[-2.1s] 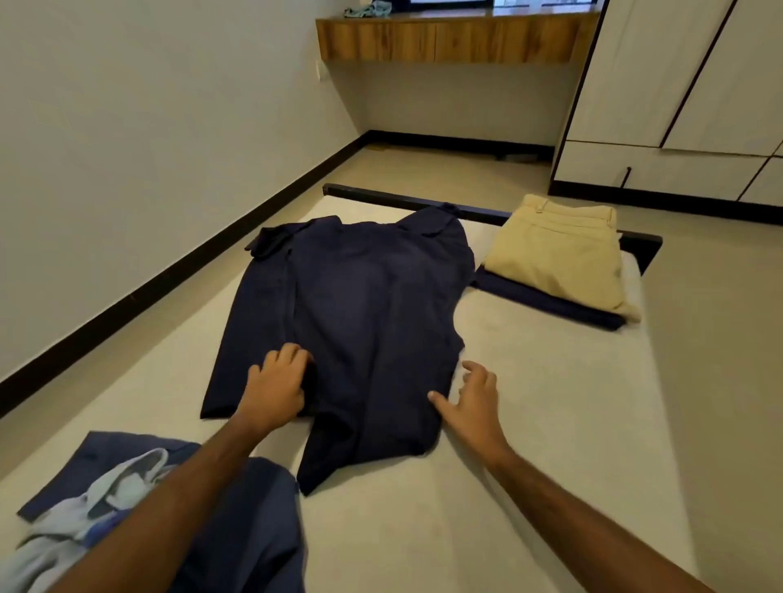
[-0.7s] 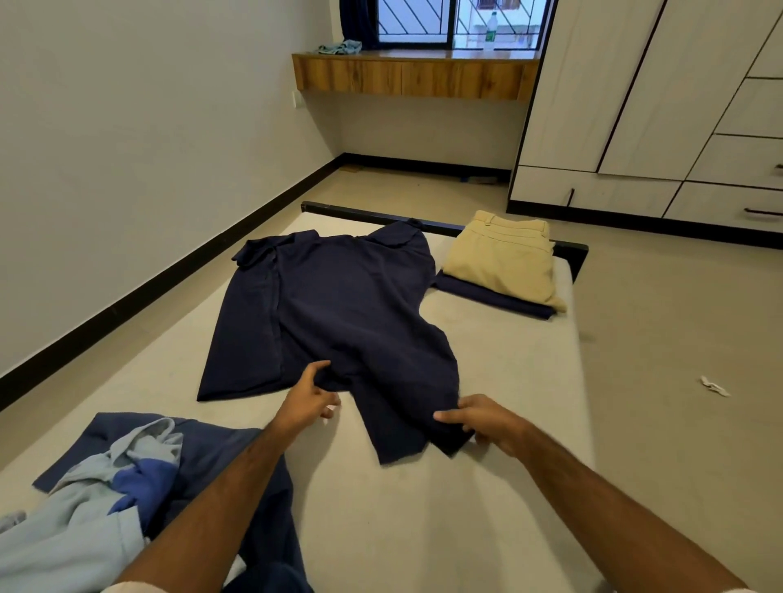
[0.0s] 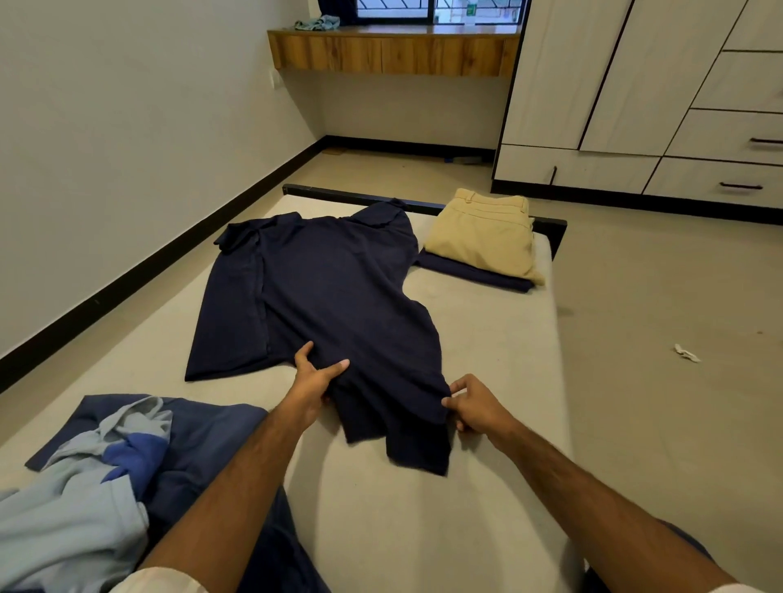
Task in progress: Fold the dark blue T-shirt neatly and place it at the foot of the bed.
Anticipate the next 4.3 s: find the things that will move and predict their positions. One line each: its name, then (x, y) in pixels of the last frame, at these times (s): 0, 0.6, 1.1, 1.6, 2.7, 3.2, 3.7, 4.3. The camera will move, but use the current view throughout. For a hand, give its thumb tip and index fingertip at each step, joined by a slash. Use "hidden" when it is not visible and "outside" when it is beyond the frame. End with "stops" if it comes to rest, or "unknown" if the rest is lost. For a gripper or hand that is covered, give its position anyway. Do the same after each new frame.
dark blue T-shirt: (333, 306) (325, 306) (328, 304) (316, 323) (311, 352) (319, 339) (340, 313) (350, 331)
left hand: (347, 361)/(315, 345) (268, 383)/(269, 361) (230, 364)/(264, 336) (195, 408)/(194, 393) (98, 425)/(61, 408) (363, 319)/(365, 311) (413, 269)/(405, 261) (432, 281)/(430, 273)
right hand: (448, 399)/(452, 397) (328, 449)/(340, 402) (370, 392)/(359, 388) (393, 427)/(395, 407) (397, 428)/(400, 424) (414, 332)/(428, 327) (442, 325)/(436, 308) (464, 338)/(483, 331)

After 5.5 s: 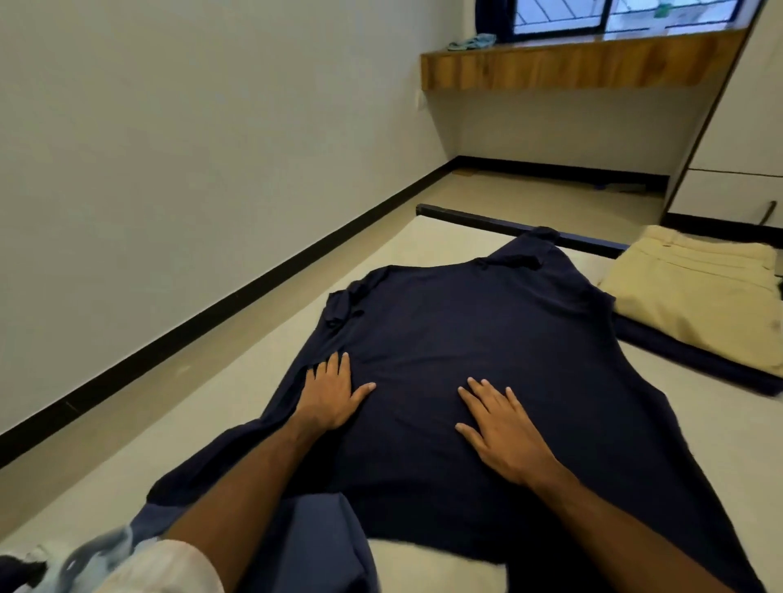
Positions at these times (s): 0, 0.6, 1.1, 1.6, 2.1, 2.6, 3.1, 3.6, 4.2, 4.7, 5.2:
dark blue T-shirt: (465, 391) (453, 372) (451, 366) (444, 353) (432, 363) (472, 384) (469, 423) (460, 432) (461, 419) (456, 416) (445, 399)
left hand: (371, 376)/(341, 351) (359, 338)/(362, 320) (355, 315)/(359, 300) (359, 285)/(347, 274) (373, 297)/(378, 283) (298, 377)/(290, 363) (400, 568)/(371, 555) (281, 507)/(288, 510) (240, 469)/(261, 463) (214, 493)/(205, 519) (161, 435)/(162, 437)
right hand: (454, 418)/(458, 379) (421, 384)/(421, 357) (419, 387)/(419, 360) (441, 300)/(445, 281) (463, 284)/(467, 265) (353, 498)/(344, 443) outside outside/(450, 583) (554, 557)/(549, 557) (593, 544)/(570, 539) (622, 481)/(616, 473)

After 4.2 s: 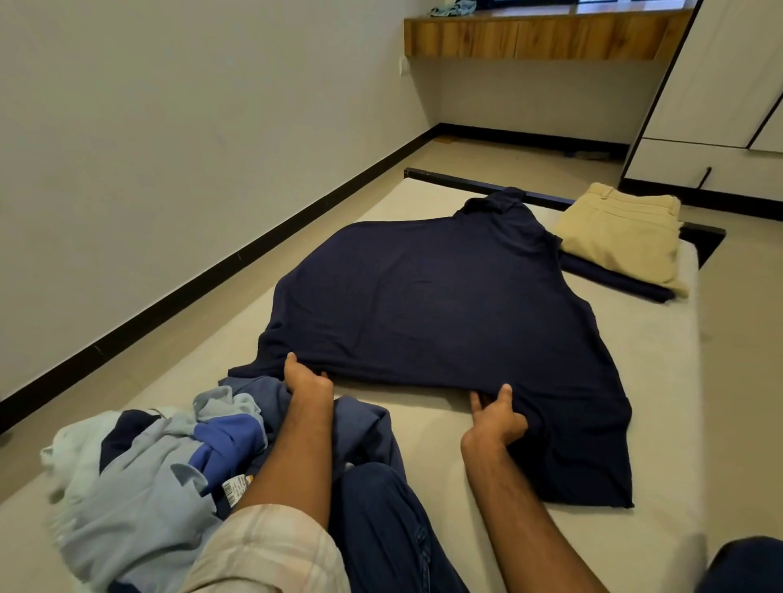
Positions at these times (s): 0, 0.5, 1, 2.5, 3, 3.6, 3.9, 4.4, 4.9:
dark blue T-shirt: (447, 312) (443, 309) (437, 293) (433, 278) (444, 288) (464, 316) (463, 315) (455, 319) (450, 318)
left hand: (293, 352)/(303, 354) (274, 370)/(265, 393) (237, 328)/(233, 333) (429, 325)/(470, 298) (420, 349)/(473, 328) (398, 372)/(440, 341) (327, 358)/(348, 326) (316, 393)/(316, 347) (346, 361)/(344, 355)
right hand: (505, 386)/(503, 394) (527, 369)/(515, 376) (543, 328)/(544, 332) (558, 320)/(568, 312) (593, 332)/(604, 334) (606, 385)/(616, 355) (529, 407)/(522, 370) (518, 398)/(479, 367) (519, 385)/(504, 358)

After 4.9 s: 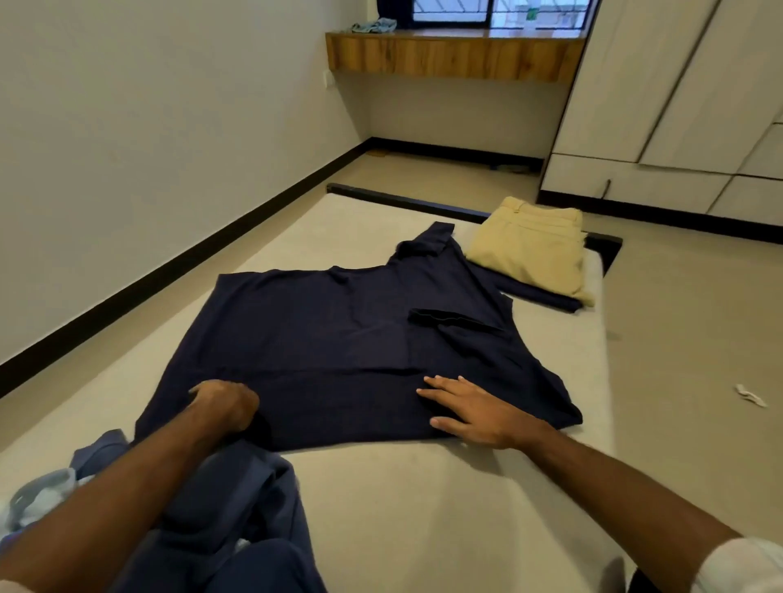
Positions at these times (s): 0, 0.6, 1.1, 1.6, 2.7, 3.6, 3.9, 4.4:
left hand: (242, 410)/(242, 401) (454, 392)/(463, 361) (452, 370)/(460, 343) (429, 311)/(424, 307) (478, 395)/(465, 367) (455, 395)/(460, 392) (420, 339)/(417, 326) (396, 326)/(394, 326)
right hand: (435, 418)/(420, 387) (485, 339)/(489, 331) (489, 295)/(493, 294) (500, 295)/(500, 296) (523, 374)/(516, 357) (541, 376)/(525, 375) (548, 367)/(539, 372) (464, 386)/(462, 350)

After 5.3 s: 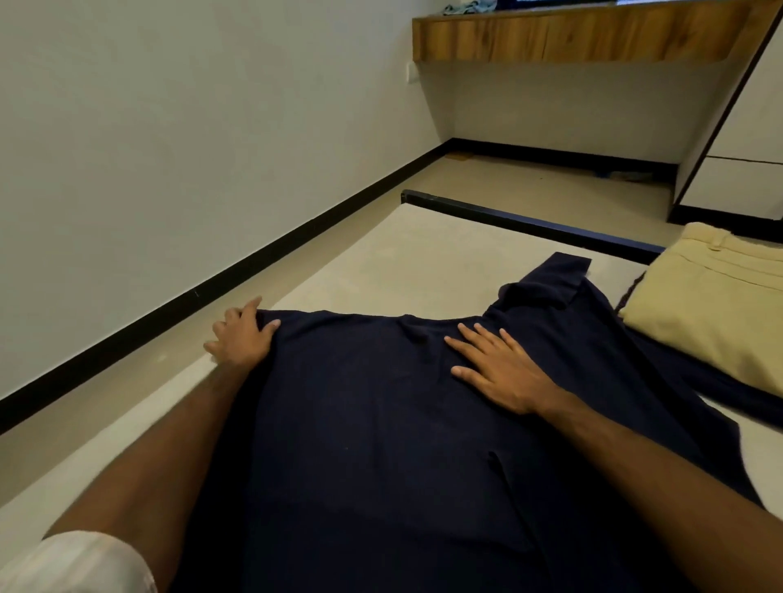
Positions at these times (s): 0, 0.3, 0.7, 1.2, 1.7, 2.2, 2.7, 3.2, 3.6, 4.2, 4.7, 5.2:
dark blue T-shirt: (428, 440) (431, 442) (422, 442) (427, 451) (446, 520) (449, 550) (466, 551) (430, 545) (434, 544) (441, 553) (450, 568) (447, 575)
left hand: (277, 322)/(264, 308) (239, 317)/(234, 314) (270, 335)/(280, 318) (268, 322)/(268, 319) (237, 351)/(234, 342) (180, 421)/(190, 403) (233, 441)/(248, 412) (602, 567)/(643, 517) (621, 582)/(642, 554) outside (687, 561)/(693, 569) (636, 569)/(645, 576)
right hand: (457, 364)/(448, 334) (465, 327)/(464, 309) (504, 319)/(508, 305) (547, 285)/(533, 286) (605, 375)/(558, 354) (666, 487)/(623, 447) outside/(607, 528) (718, 483)/(709, 433) (737, 475)/(738, 468) (757, 474)/(777, 481) outside outside

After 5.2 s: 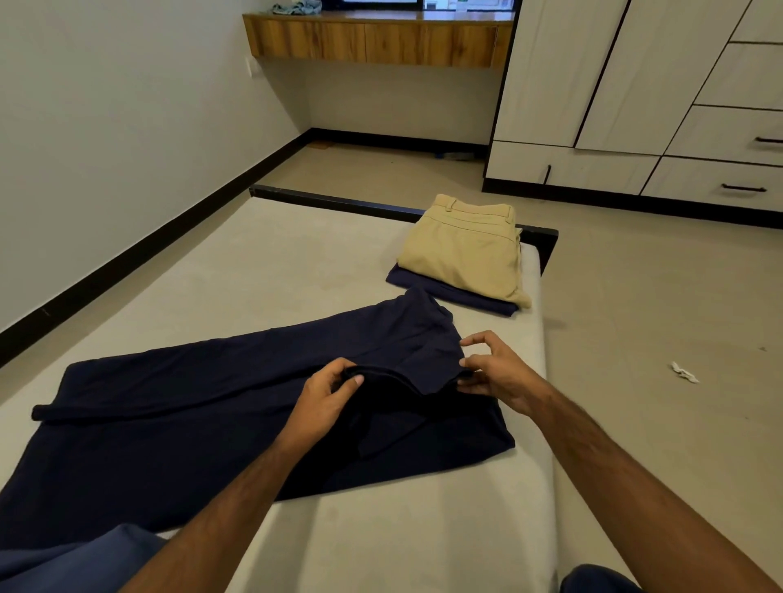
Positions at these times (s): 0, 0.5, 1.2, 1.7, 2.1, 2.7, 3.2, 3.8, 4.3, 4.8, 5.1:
dark blue T-shirt: (263, 410) (262, 408) (255, 412) (259, 408) (277, 410) (285, 408) (267, 403) (249, 399) (310, 398) (350, 400) (352, 402)
left hand: (360, 377)/(363, 379) (367, 425)/(381, 413) (332, 401)/(324, 394) (327, 428)/(333, 418) (179, 406)/(175, 393) (18, 435)/(28, 475) (55, 464)/(55, 480) (32, 465)/(37, 450) (194, 380)/(201, 358) (331, 418)/(325, 377) (240, 393)/(220, 379)
right hand: (465, 367)/(461, 350) (470, 384)/(448, 389) (375, 330)/(373, 308) (374, 358)/(387, 332) (296, 373)/(305, 342) (77, 449)/(93, 405) (41, 413)/(65, 399) (57, 404)/(74, 355) (202, 321)/(196, 308) (295, 350)/(312, 328) (311, 357)/(307, 318)

